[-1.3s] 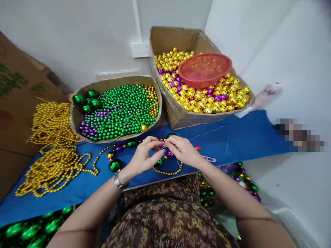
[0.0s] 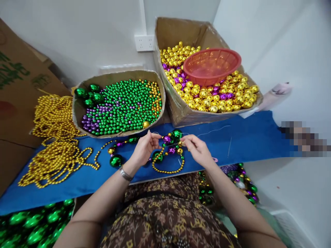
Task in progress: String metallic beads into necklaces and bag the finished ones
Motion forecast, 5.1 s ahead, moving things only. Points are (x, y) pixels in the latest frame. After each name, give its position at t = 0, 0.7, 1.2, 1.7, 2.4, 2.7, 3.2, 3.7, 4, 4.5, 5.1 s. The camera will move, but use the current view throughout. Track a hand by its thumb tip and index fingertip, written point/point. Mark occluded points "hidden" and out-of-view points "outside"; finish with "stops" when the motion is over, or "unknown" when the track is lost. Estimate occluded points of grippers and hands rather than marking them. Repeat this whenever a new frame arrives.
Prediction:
left hand: (151, 131)/(161, 138) (161, 137)/(163, 142) (161, 140)/(164, 142) (163, 144)/(164, 142) (161, 143)/(162, 138) (159, 142)/(163, 138) (160, 140)/(161, 138) (156, 137)/(155, 141) (153, 135)/(151, 141) (154, 142)/(149, 148) (158, 138)/(157, 143)
right hand: (184, 141)/(182, 144) (170, 135)/(166, 135) (170, 136)/(168, 139) (168, 142)/(164, 143) (165, 142)/(167, 140) (163, 144)/(166, 141) (168, 140)/(167, 142) (178, 131)/(176, 135) (182, 133)/(182, 136) (175, 147)/(171, 147) (169, 148)/(166, 141)

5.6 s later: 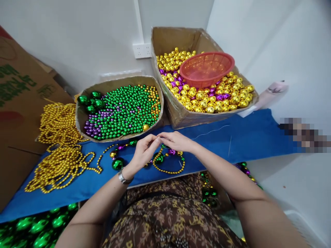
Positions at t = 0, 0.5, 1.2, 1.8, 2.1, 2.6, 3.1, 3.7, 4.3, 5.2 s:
green, purple and gold bead necklace: (161, 154) (160, 152) (168, 148) (163, 148) (164, 146) (169, 152) (162, 151) (168, 153) (172, 153) (168, 155)
long white thread: (204, 134) (202, 133) (208, 132) (209, 132) (207, 132) (194, 127) (204, 121) (213, 138) (217, 138) (210, 141)
left hand: (161, 139)/(160, 144) (160, 130)/(162, 141) (173, 142)/(170, 135) (160, 135)/(155, 129) (160, 134)/(155, 128) (168, 148)/(167, 140) (163, 141)/(161, 134) (171, 145)/(168, 140) (175, 147)/(175, 139) (172, 149)/(172, 139)
right hand: (161, 140)/(155, 139) (161, 146)/(159, 144) (160, 128)/(161, 134) (174, 126)/(171, 113) (187, 133)/(181, 133) (200, 120)/(199, 126) (242, 98)/(240, 106) (175, 140)/(176, 143) (174, 127)/(174, 130) (205, 154)/(199, 154)

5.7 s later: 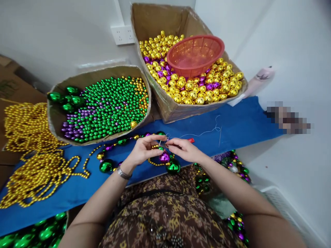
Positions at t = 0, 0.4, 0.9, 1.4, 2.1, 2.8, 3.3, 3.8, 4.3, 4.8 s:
green, purple and gold bead necklace: (159, 156) (159, 156) (148, 150) (159, 154) (161, 157) (161, 155) (161, 155) (162, 152) (157, 154) (158, 153)
pink thread snips: (171, 146) (172, 147) (191, 148) (199, 161) stops
red and yellow lighter: (190, 141) (190, 141) (190, 141) (186, 141) (171, 143) (169, 140) (169, 140) (181, 143) (170, 151) (167, 154)
long white thread: (199, 135) (199, 135) (193, 136) (202, 132) (202, 133) (201, 132) (202, 132) (204, 133) stops
left hand: (162, 153)/(164, 138) (163, 154)/(165, 139) (148, 140)/(146, 125) (162, 150)/(164, 133) (165, 154)/(168, 136) (165, 152)/(166, 131) (164, 151)/(165, 132) (167, 149)/(167, 128) (161, 141)/(163, 129) (164, 144)/(162, 135)
right hand: (169, 147)/(165, 145) (168, 147)/(163, 147) (188, 150)/(183, 146) (189, 144)/(184, 138) (167, 144)/(169, 145) (165, 141)/(167, 143) (164, 142)/(166, 140) (173, 144)/(172, 138) (168, 147)/(166, 141) (167, 148)/(166, 144)

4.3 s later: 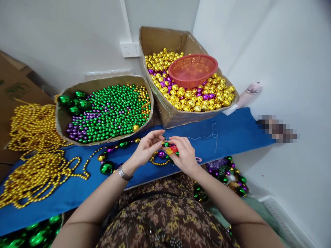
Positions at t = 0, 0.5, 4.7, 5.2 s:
green, purple and gold bead necklace: (158, 154) (159, 154) outside outside
red and yellow lighter: (172, 149) (169, 153) hidden outside
long white thread: (200, 137) (202, 137) (186, 146) (186, 145)
left hand: (163, 142)/(165, 131) (165, 144)/(164, 137) (168, 145)/(167, 138) unknown

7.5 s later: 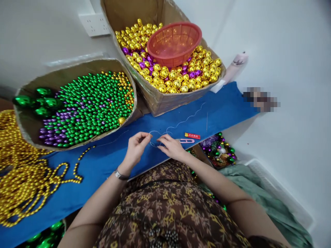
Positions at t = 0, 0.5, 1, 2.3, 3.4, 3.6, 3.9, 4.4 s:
long white thread: (170, 129) (165, 132) (163, 134) (153, 124) (156, 122) stops
long strand of small gold beads: (23, 189) (23, 189) (23, 189) (23, 189) outside outside outside outside
left hand: (152, 137)/(152, 138) (138, 128)/(137, 128) (135, 134)/(134, 135) (108, 151)/(105, 148) (132, 140)/(133, 142) (132, 141)/(135, 142) (134, 142)/(135, 144) (134, 144)/(136, 144)
right hand: (159, 146)/(156, 141) (164, 147)/(163, 146) (197, 155)/(194, 153) (127, 134)/(125, 134) (144, 132)/(145, 137) (139, 147)/(139, 148) (139, 147)/(138, 147) (139, 150)/(140, 149)

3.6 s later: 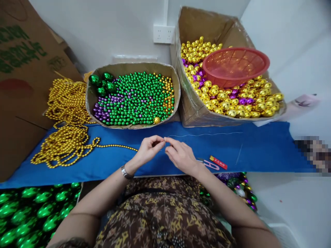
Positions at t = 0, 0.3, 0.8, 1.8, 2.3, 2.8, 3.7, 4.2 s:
right hand: (169, 151)/(167, 151) (167, 150)/(165, 149) (166, 153)/(166, 152) (167, 148)/(164, 144) (167, 145)/(166, 144) (168, 143)/(166, 144) (166, 143)/(165, 144) (184, 129)/(184, 133)

